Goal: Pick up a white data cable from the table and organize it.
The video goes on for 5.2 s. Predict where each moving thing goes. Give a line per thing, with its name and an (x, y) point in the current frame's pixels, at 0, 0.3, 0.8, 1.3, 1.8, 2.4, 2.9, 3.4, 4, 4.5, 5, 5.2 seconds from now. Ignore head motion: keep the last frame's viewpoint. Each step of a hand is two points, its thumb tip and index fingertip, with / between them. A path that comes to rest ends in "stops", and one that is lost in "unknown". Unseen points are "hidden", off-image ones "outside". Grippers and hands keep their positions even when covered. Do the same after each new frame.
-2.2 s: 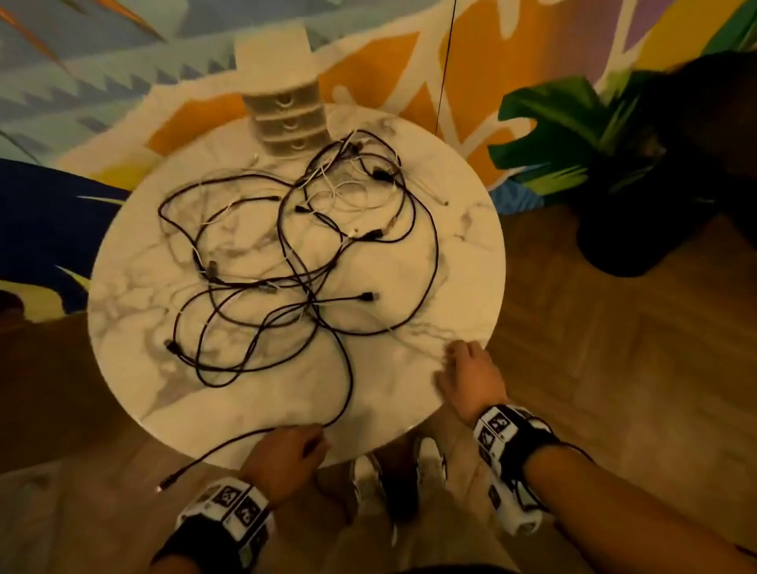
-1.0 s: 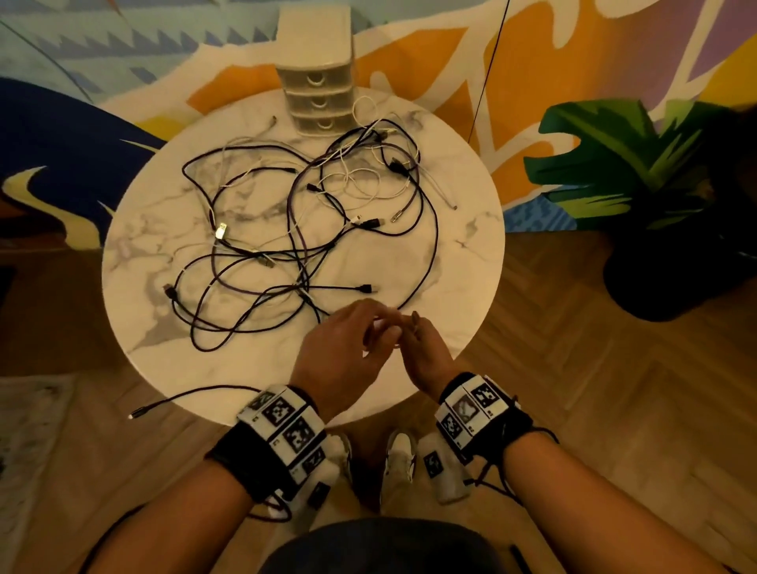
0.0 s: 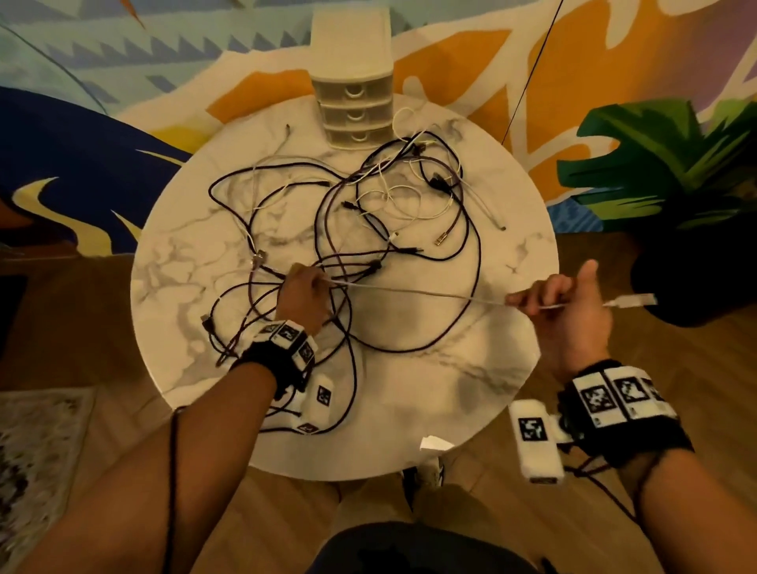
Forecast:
white data cable: (438, 295) (455, 276) (433, 307) (409, 321) (472, 247) (460, 244) (426, 285) (533, 227) (654, 268) (717, 289) (666, 294) (652, 293)
left hand: (321, 284)/(323, 286) (326, 261)/(324, 272) (433, 314)/(428, 308) (405, 333)/(403, 322) (325, 345)/(319, 311) (338, 288)/(335, 288) (327, 312)/(328, 306) (364, 299)/(353, 306) (642, 320)/(625, 327) (756, 294)/(723, 270) outside outside
right hand: (589, 262)/(547, 301) (631, 263)/(586, 294) (449, 285)/(442, 320) (428, 284)/(403, 306) (489, 224)/(464, 247) (468, 233)/(431, 255) (417, 266)/(402, 288) (522, 219)/(501, 229) (657, 262)/(633, 287) (712, 272)/(686, 280) (618, 334)/(605, 355) (603, 335)/(585, 352)

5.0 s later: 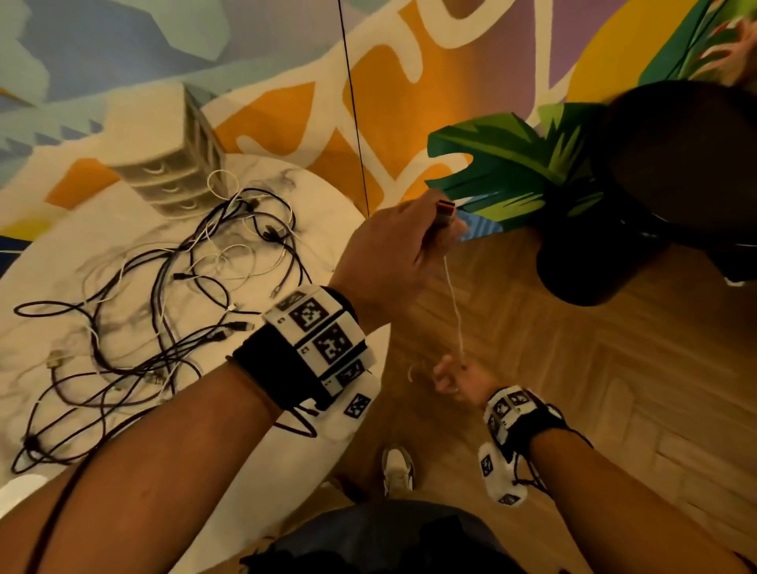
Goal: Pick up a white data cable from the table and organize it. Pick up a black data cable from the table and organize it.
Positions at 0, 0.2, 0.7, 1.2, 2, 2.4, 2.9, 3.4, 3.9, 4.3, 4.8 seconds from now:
white data cable: (457, 314) (447, 313) (449, 396) (441, 359) (346, 389) (273, 420) (326, 367) (296, 386) (322, 334) (317, 338) (327, 344)
black data cable: (160, 331) (160, 331) (160, 331) (160, 331) (177, 423) (239, 400) (253, 404) (308, 323) (295, 350) (298, 399) (294, 409)
left hand: (462, 220)/(447, 225) (445, 205)/(434, 219) (473, 314)/(466, 310) (400, 367)/(401, 352) (177, 476)/(165, 473) (193, 377)/(197, 388) (158, 394)/(154, 403) (301, 326)/(311, 329) (269, 313)/(278, 317) (297, 336)/(307, 335) (294, 345)/(308, 326)
right hand: (446, 354)/(437, 377) (437, 357)/(427, 376) (414, 338)/(412, 334) (414, 347)/(403, 368) (312, 380)/(309, 408) (225, 442)/(215, 434) (310, 374)/(300, 385) (273, 392)/(270, 428) (281, 337)/(276, 360) (278, 348)/(274, 373) (279, 347)/(277, 374)

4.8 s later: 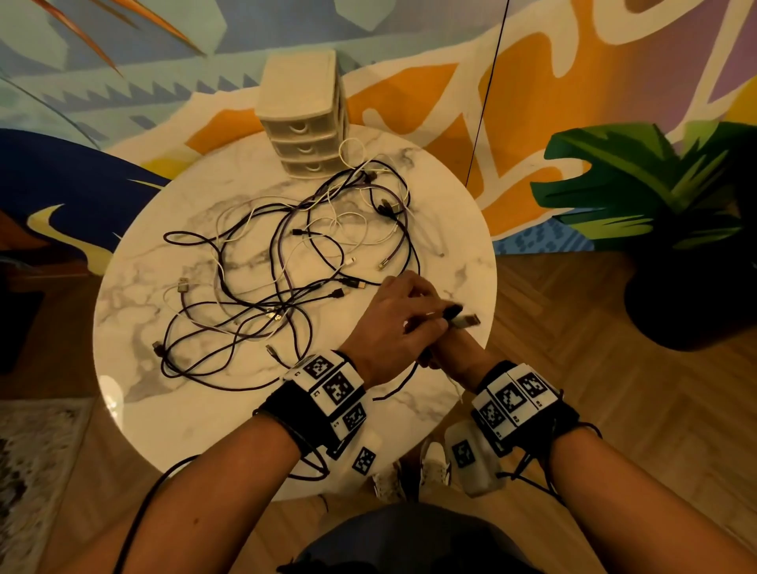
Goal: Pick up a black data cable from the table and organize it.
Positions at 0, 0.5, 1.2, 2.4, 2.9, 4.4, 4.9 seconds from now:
white data cable: (464, 322) (460, 356) (402, 347) (412, 308) (508, 277) (438, 337) (465, 316)
black data cable: (408, 376) (383, 383) (338, 421) (342, 288) (418, 263) (384, 267) (428, 245)
left hand: (441, 316)/(454, 301) (354, 399)/(353, 394) (341, 353)/(338, 347) (338, 324)/(325, 346) (268, 303)/(271, 303) (282, 283)/(288, 279) (297, 289)/(303, 285)
right hand: (412, 315)/(412, 340) (490, 271)/(469, 296) (346, 345)/(356, 392) (373, 291)/(367, 330) (472, 257)/(452, 294) (421, 251)/(414, 281) (488, 220)/(452, 223)

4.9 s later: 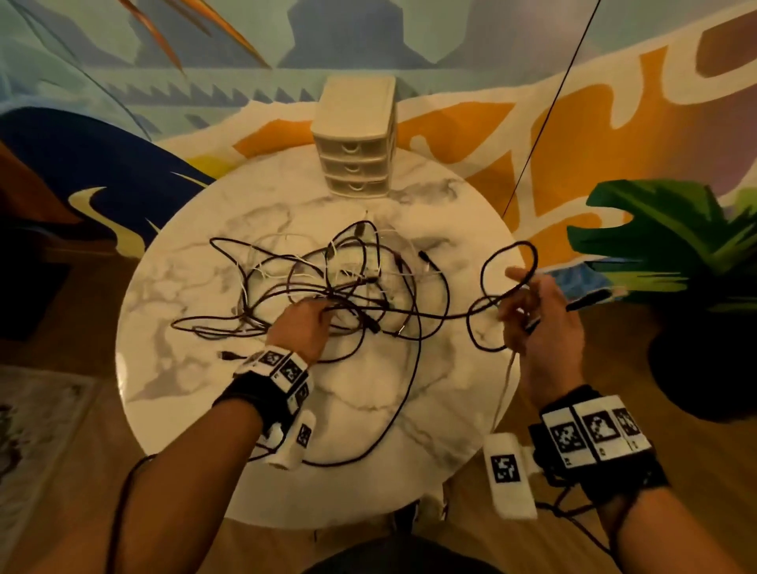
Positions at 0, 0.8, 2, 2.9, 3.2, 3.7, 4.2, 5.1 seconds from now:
white data cable: (509, 373) (398, 318) hidden (436, 335) (469, 338) stops
black data cable: (491, 302) (496, 301) (499, 304) (524, 296) (524, 317) (512, 319) (510, 322) (511, 333)
tangle of black and white cables: (322, 290) (325, 310) (319, 320) (352, 318) (343, 320) (333, 327) (332, 327) (330, 335)
left hand: (330, 311)/(335, 306) (367, 375)/(367, 379) (337, 382)/(338, 379) (338, 282)/(335, 280) (323, 256)/(322, 256) (255, 200)/(258, 215) (278, 212)/(268, 215) (238, 187)/(229, 181)
right hand: (546, 276)/(507, 273) (376, 330)/(372, 379) (372, 338)/(365, 384) (433, 337)/(419, 368) (448, 343)/(439, 370) (450, 347)/(446, 374) (451, 347)/(445, 376) (449, 356)/(444, 364)

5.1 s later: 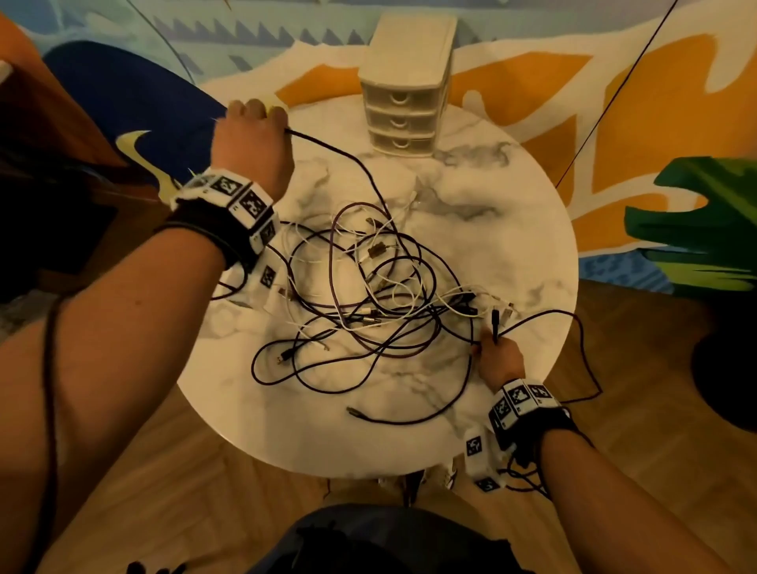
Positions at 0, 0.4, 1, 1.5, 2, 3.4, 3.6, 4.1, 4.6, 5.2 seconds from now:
white data cable: (505, 318) (513, 297) (538, 397) (510, 314) (579, 342) (515, 331) (516, 337) (543, 361) (665, 551) outside
black data cable: (556, 312) (551, 310) (502, 314) (462, 346) (511, 324) (446, 334) (435, 340) (446, 353) (689, 427) outside
tangle of black and white cables: (361, 296) (341, 267) (335, 271) (336, 293) (332, 279) (308, 291) (300, 299) (315, 317) (718, 512) (718, 512)
left hand: (281, 129)/(272, 123) (438, 314)/(453, 285) (397, 320)/(393, 321) (425, 369)/(420, 367) (383, 321)/(382, 323) (355, 319)/(357, 313) (337, 341)/(339, 337) (318, 338)/(314, 337) (660, 427)/(636, 436) outside
right hand: (481, 330)/(474, 338) (482, 311)/(476, 344) (596, 306)/(560, 334) (481, 323)/(458, 349) (524, 327)/(473, 347) (493, 328)/(454, 350) (494, 333)/(454, 351) (523, 352)/(482, 370) (740, 421)/(689, 462) outside

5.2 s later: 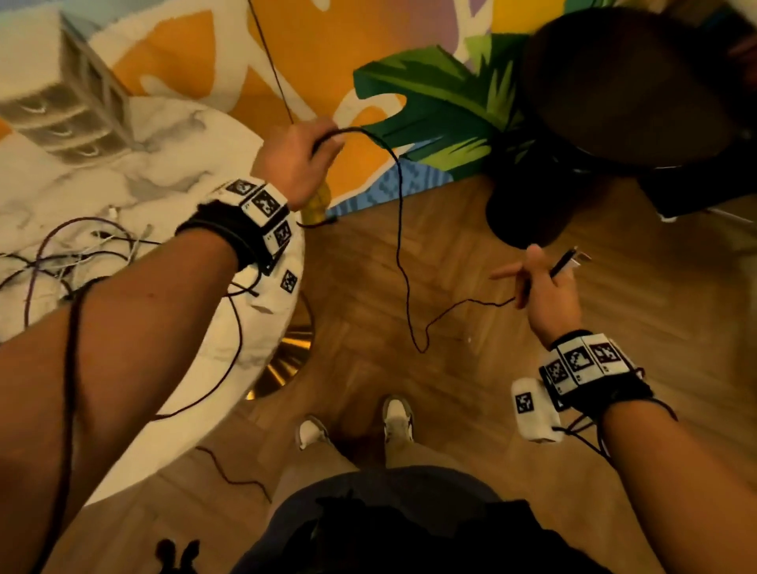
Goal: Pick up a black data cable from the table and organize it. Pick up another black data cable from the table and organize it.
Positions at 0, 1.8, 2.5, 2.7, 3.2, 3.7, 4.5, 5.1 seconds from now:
white data cable: (577, 259) (433, 303) (399, 291) (373, 301) (334, 324) (264, 371) (272, 280) (278, 204)
black data cable: (405, 278) (429, 252) (408, 296) (359, 319) (305, 331) (271, 326) (193, 335) (272, 295)
black data cable: (239, 337) (239, 337) (239, 337) (239, 337) (222, 303) (214, 306) (111, 297) (211, 309)
left hand: (342, 137)/(340, 147) (439, 166)/(423, 158) (401, 208)/(393, 199) (354, 224)/(346, 214) (218, 391)/(214, 377) (192, 403)/(201, 398) (135, 240)/(153, 252) (211, 361)/(211, 368)
right hand: (537, 244)/(497, 274) (399, 270)/(404, 274) (362, 242)/(358, 239) (318, 230)/(326, 259) (300, 263)/(292, 292) (254, 325)/(252, 358) (172, 349)/(169, 376) (250, 217)/(229, 236)

